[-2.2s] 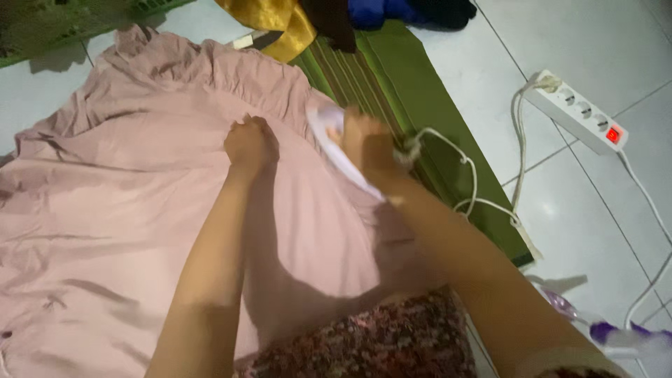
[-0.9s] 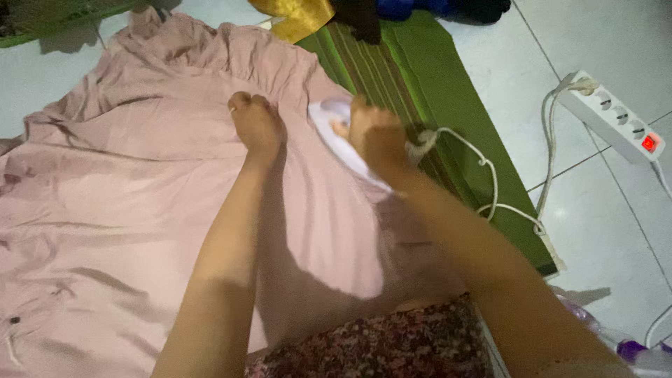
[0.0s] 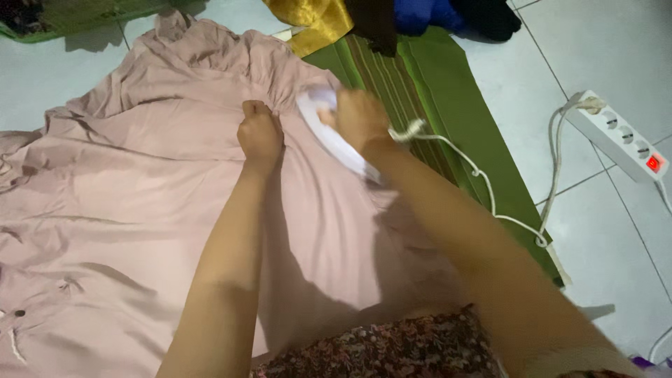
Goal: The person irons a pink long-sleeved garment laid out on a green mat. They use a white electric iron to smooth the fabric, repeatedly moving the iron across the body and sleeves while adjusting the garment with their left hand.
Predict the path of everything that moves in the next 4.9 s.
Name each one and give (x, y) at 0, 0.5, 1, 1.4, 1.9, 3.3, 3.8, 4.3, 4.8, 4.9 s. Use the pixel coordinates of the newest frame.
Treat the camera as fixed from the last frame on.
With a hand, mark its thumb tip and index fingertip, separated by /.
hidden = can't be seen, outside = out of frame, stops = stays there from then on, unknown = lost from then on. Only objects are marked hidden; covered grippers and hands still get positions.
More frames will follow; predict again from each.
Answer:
white and lilac electric iron: (338, 132) (333, 110) (323, 96) (352, 154) (352, 152) (326, 103) (361, 119) (348, 129) (343, 125) (348, 113)
left hand: (277, 113)/(264, 110) (274, 111)/(265, 107) (273, 113)/(264, 110) (277, 114)/(268, 112) (274, 114)/(265, 107) (267, 115)/(261, 113) (266, 115)/(258, 109) (264, 114)/(259, 112) (259, 112)/(254, 111) (258, 112)/(253, 110)
right hand: (324, 114)/(342, 103) (320, 90)/(333, 82) (308, 75)/(328, 67) (346, 143)/(367, 128) (349, 138)/(341, 119) (311, 79)/(328, 72) (352, 91)/(372, 78) (339, 106)/(360, 97) (333, 103)/(359, 93) (335, 88)/(361, 81)

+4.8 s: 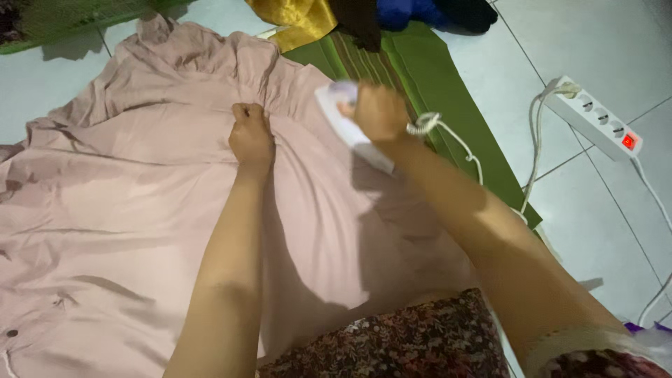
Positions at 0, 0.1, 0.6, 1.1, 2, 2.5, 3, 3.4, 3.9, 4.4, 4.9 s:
white and lilac electric iron: (357, 124) (361, 112) (355, 124) (355, 118) (464, 44) (479, 72) (479, 72) (479, 72) (479, 72) (479, 72) (467, 71)
pink garment: (205, 215) (207, 213) (203, 224) (200, 229) (207, 208) (208, 203) (207, 202) (192, 213) (237, 210) (221, 212) (231, 207)
left hand: (267, 112)/(261, 111) (266, 112)/(261, 110) (289, 123)/(287, 123) (299, 126)/(292, 125) (283, 109)/(275, 105) (328, 98)/(311, 94) (303, 91)/(274, 85) (219, 14)/(224, 29) (352, 125)/(339, 100) (338, 178)/(342, 162) (343, 148)/(345, 129)
right hand: (341, 104)/(365, 95) (343, 89)/(367, 84) (339, 102)/(349, 94) (342, 99)/(365, 97) (455, 65)/(462, 61) (393, 149)/(412, 139) (353, 233)/(359, 229) (427, 269)/(415, 259) (453, 244)/(465, 240) (417, 184)/(436, 167) (453, 80)/(464, 77)

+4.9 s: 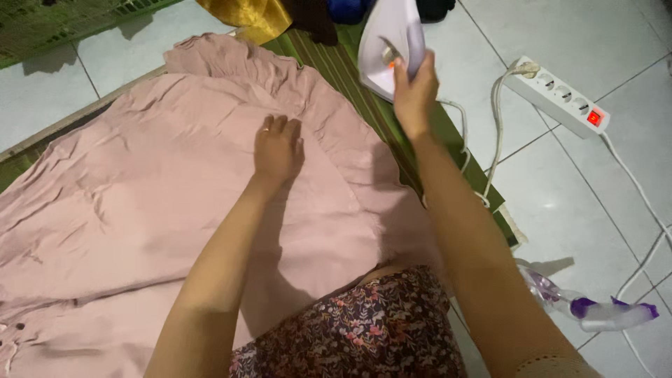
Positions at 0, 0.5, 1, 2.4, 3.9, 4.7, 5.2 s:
white and lilac electric iron: (392, 50) (343, 169) (336, 149) (350, 119) (308, 112) (316, 94) (336, 120)
pink garment: (194, 210) (194, 210) (200, 210) (189, 225) (187, 224) (188, 217) (188, 217)
left hand: (299, 141)/(298, 122) (273, 116)/(273, 111) (284, 81)/(289, 63) (299, 137)/(290, 100) (254, 92)/(246, 74) (275, 114)/(272, 100) (262, 144)/(256, 118)
right hand: (398, 60)/(409, 55) (332, 156)/(351, 145) (323, 148)/(353, 124) (343, 97)/(367, 91) (299, 102)/(320, 90) (304, 75)/(329, 63) (324, 102)/(350, 91)

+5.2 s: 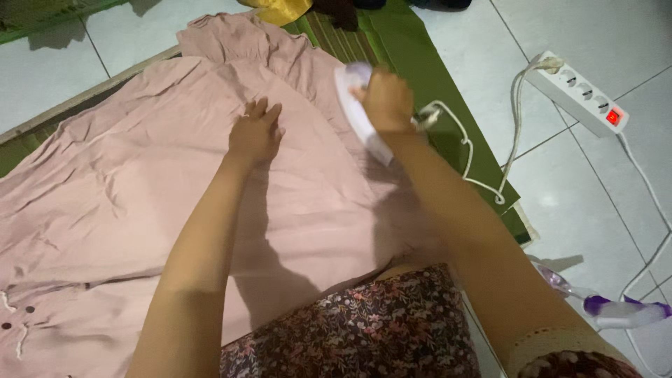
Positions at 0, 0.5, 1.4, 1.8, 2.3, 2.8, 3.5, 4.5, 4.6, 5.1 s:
white and lilac electric iron: (368, 110) (346, 137) (333, 169) (344, 186) (338, 152) (322, 116) (290, 166) (276, 145) (275, 150) (253, 143)
pink garment: (200, 200) (200, 200) (200, 200) (200, 200) (200, 200) (200, 200) (200, 200) (227, 200) (218, 207) (229, 208)
left hand: (283, 130)/(279, 102) (229, 163)/(221, 138) (241, 193)/(226, 167) (261, 186)/(239, 150) (255, 188)/(233, 151) (248, 184)/(227, 149) (207, 178)/(204, 152) outside outside (8, 329)/outside
right hand: (350, 90)/(377, 81) (333, 130)/(353, 106) (323, 163)/(340, 146) (337, 186)/(349, 176) (325, 156)/(342, 139) (300, 102)/(319, 90) (275, 169)/(286, 146) (249, 136)/(271, 121) (249, 145)/(271, 126) (229, 136)/(225, 117)

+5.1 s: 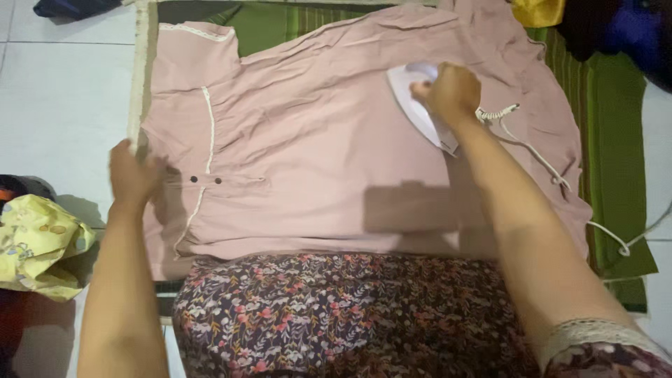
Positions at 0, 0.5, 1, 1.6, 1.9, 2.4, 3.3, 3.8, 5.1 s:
white and lilac electric iron: (424, 105) (381, 139) (397, 170) (439, 102) (432, 98) (430, 102) (372, 152) (336, 162) (282, 125)
pink garment: (352, 152) (359, 152) (366, 150) stops
left hand: (155, 156)/(127, 140) (161, 108)/(148, 118) (263, 132)/(255, 112) (425, 133)/(446, 108) (473, 135)/(495, 109) (379, 109)/(385, 79) (215, 136)/(200, 115) (194, 134)/(176, 114) (181, 136)/(143, 122)
right hand: (415, 89)/(416, 73) (368, 139)/(391, 122) (386, 162)/(407, 155) (500, 125)/(517, 104) (593, 222)/(594, 231) (580, 166)/(581, 169) (353, 124)/(379, 114) (321, 161)/(343, 144) (260, 115)/(285, 106)

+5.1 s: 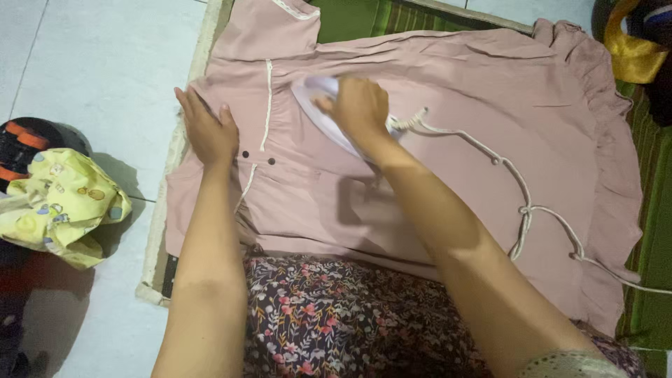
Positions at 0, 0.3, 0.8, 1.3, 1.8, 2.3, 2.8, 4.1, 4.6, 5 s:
white and lilac electric iron: (338, 118) (318, 154) (289, 137) (274, 137) (281, 98) (254, 98) (247, 93) (231, 98) (287, 142) (277, 128)
pink garment: (410, 168) (403, 172) (401, 167) (397, 165) (402, 163) (393, 164) (395, 162) (392, 159) (402, 169) (405, 171)
left hand: (223, 109)/(188, 89) (185, 113)/(170, 90) (195, 86)/(190, 83) (207, 56)/(198, 72) (211, 21)/(204, 21) (189, 90)/(183, 85) (192, 94)/(188, 90) (176, 95)/(174, 90) (214, 135)/(201, 131) (211, 134)/(198, 130)
right hand: (315, 103)/(342, 97) (296, 148)/(326, 135) (269, 137)/(299, 119) (260, 137)/(286, 120) (264, 81)/(287, 73) (231, 84)/(250, 68) (227, 80)/(238, 63) (206, 84)/(222, 71) (277, 138)/(295, 122) (262, 125)/(278, 112)

